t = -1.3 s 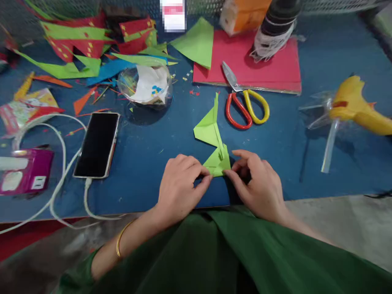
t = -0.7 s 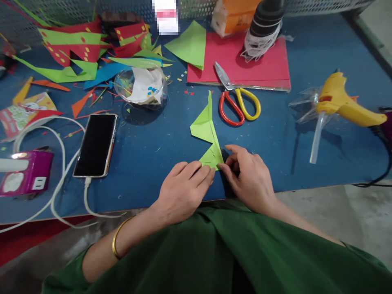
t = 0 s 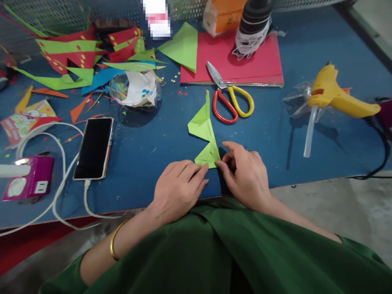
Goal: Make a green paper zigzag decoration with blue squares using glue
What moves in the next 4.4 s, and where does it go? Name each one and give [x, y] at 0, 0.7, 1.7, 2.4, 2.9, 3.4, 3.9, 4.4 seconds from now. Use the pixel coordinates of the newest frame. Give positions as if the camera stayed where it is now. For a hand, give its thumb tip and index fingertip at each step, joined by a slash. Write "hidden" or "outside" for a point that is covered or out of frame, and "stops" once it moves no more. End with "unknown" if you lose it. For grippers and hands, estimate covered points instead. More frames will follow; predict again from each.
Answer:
left hand: [205, 177]/[208, 167] [205, 179]/[207, 167] [215, 195]/[214, 174] [217, 196]/[214, 171] [216, 197]/[210, 173] [218, 195]/[212, 171] [215, 194]/[212, 171] [215, 192]/[212, 170]
right hand: [220, 160]/[222, 147] [223, 167]/[213, 158] [218, 194]/[216, 160] [215, 200]/[217, 170] [212, 197]/[217, 168] [215, 197]/[219, 166] [211, 198]/[215, 164] [203, 191]/[213, 148]

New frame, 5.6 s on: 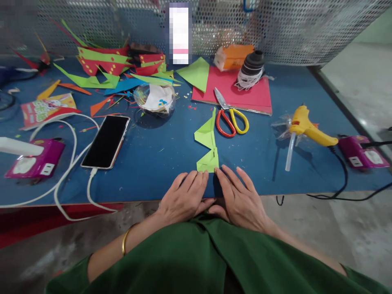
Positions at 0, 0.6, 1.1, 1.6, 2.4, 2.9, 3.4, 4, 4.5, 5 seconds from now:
green zigzag paper cutout: [211, 147] [211, 147] [210, 148] [209, 148] [198, 133] [190, 123] [214, 118] [216, 117] [205, 99] [204, 110]
left hand: [214, 196]/[208, 173] [213, 194]/[208, 174] [213, 196]/[207, 173] [201, 139]/[202, 127] unknown
right hand: [210, 203]/[216, 173] [210, 203]/[217, 172] [209, 201]/[212, 174] [218, 171]/[216, 157] [240, 88]/[218, 86] [208, 119]/[202, 124] [227, 109]/[221, 115] [243, 94]/[233, 96] [240, 90]/[237, 92] [214, 109]/[218, 101]

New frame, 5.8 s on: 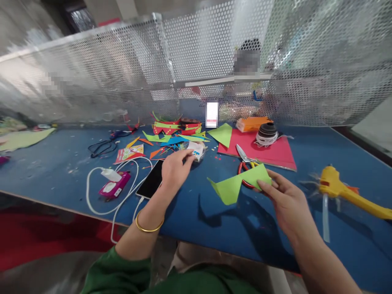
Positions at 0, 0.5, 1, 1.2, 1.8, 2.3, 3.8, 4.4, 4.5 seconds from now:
green zigzag paper cutout: [240, 181] [240, 194] [241, 198] [242, 198] [242, 200] [243, 201] [189, 173] [198, 163] [200, 167]
clear plastic dish with white paper and confetti: [195, 151] [194, 150] [208, 166] [211, 168] [214, 168] [212, 173] stops
yellow hot glue gun: [344, 189] [344, 189] [344, 189] [344, 189] [344, 189] [344, 189] [339, 185] [390, 180] [381, 175]
left hand: [194, 158]/[196, 154] [193, 162]/[194, 160] [203, 178]/[202, 179] [205, 183]/[203, 176] [215, 176]/[210, 181] [204, 173]/[207, 182] [191, 164]/[191, 164] [200, 150]/[199, 152] [204, 154]/[203, 157]
right hand: [254, 179]/[257, 169] [256, 187]/[258, 179] [254, 188]/[257, 180] [254, 189]/[257, 181] [256, 192]/[256, 182] [256, 193]/[257, 183] [346, 197]/[346, 187] [345, 186]/[357, 189] [336, 173]/[338, 178]

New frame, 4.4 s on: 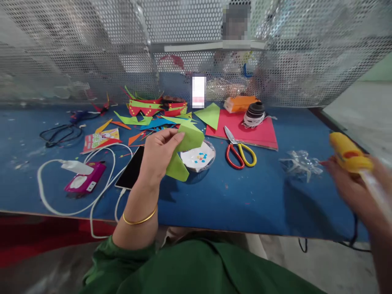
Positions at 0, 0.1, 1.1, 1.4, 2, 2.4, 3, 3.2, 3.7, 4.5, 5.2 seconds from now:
green zigzag paper cutout: [184, 149] [187, 153] [202, 157] [197, 158] stops
yellow hot glue gun: [351, 155] [350, 152] [250, 153] [234, 171] [232, 170] [232, 169] [230, 168] stops
left hand: [186, 133]/[185, 136] [190, 138]/[190, 142] [205, 149]/[206, 151] [202, 148]/[204, 151] [203, 148]/[205, 150] stops
right hand: [319, 162]/[327, 165] [319, 152]/[318, 157] [227, 155]/[229, 155] [217, 170]/[218, 169] [216, 170]/[221, 172] [215, 170]/[223, 173] [215, 168]/[225, 173] [215, 168]/[226, 174] stops

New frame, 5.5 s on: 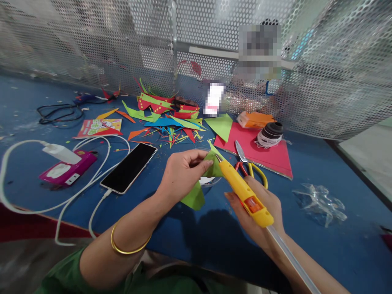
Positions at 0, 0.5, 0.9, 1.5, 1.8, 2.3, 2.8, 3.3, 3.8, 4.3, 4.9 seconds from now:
green zigzag paper cutout: [206, 173] [208, 172] [202, 168] [185, 158] stops
yellow hot glue gun: [245, 193] [275, 188] [283, 160] [328, 196] [334, 204] stops
left hand: [215, 162]/[218, 160] [215, 162]/[216, 161] [210, 157]/[210, 153] [188, 146]/[190, 143] [187, 147]/[188, 144] stops
right hand: [227, 190]/[241, 201] [248, 183]/[247, 187] [264, 161]/[272, 165] [325, 202]/[336, 212] [249, 178]/[242, 175] [206, 173]/[200, 176] [206, 171]/[203, 174] [204, 170]/[203, 174] [203, 168]/[204, 172] [204, 168]/[205, 173] [210, 168]/[207, 171]

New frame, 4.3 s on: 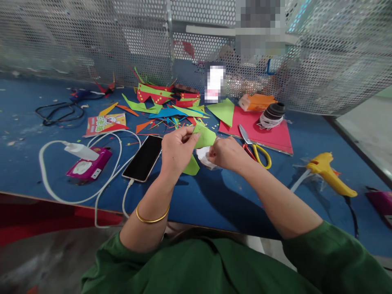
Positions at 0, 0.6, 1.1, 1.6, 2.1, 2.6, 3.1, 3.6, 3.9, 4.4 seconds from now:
green zigzag paper cutout: [199, 143] [198, 142] [200, 142] [200, 143] [202, 145] [224, 153] [225, 152] [229, 152] [223, 156] [225, 156]
small blue paper square: hidden hidden hidden hidden [229, 143] [244, 153] [244, 152] [246, 148] [238, 155] [234, 158]
left hand: [199, 135]/[201, 134] [199, 133]/[200, 133] [200, 135]/[201, 134] [200, 135]/[201, 133] [205, 138]/[206, 135] [227, 145]/[222, 136] [230, 145]/[222, 137] [229, 155]/[226, 149] [231, 157]/[231, 157] [230, 159]/[231, 162]
right hand: [212, 152]/[213, 157] [218, 151]/[215, 155] [221, 154]/[221, 156] [221, 153]/[221, 156] [232, 146]/[230, 149] [246, 151]/[245, 156] [246, 149]/[243, 154] [249, 146]/[244, 151] [245, 152]/[240, 155] [239, 155]/[234, 159]

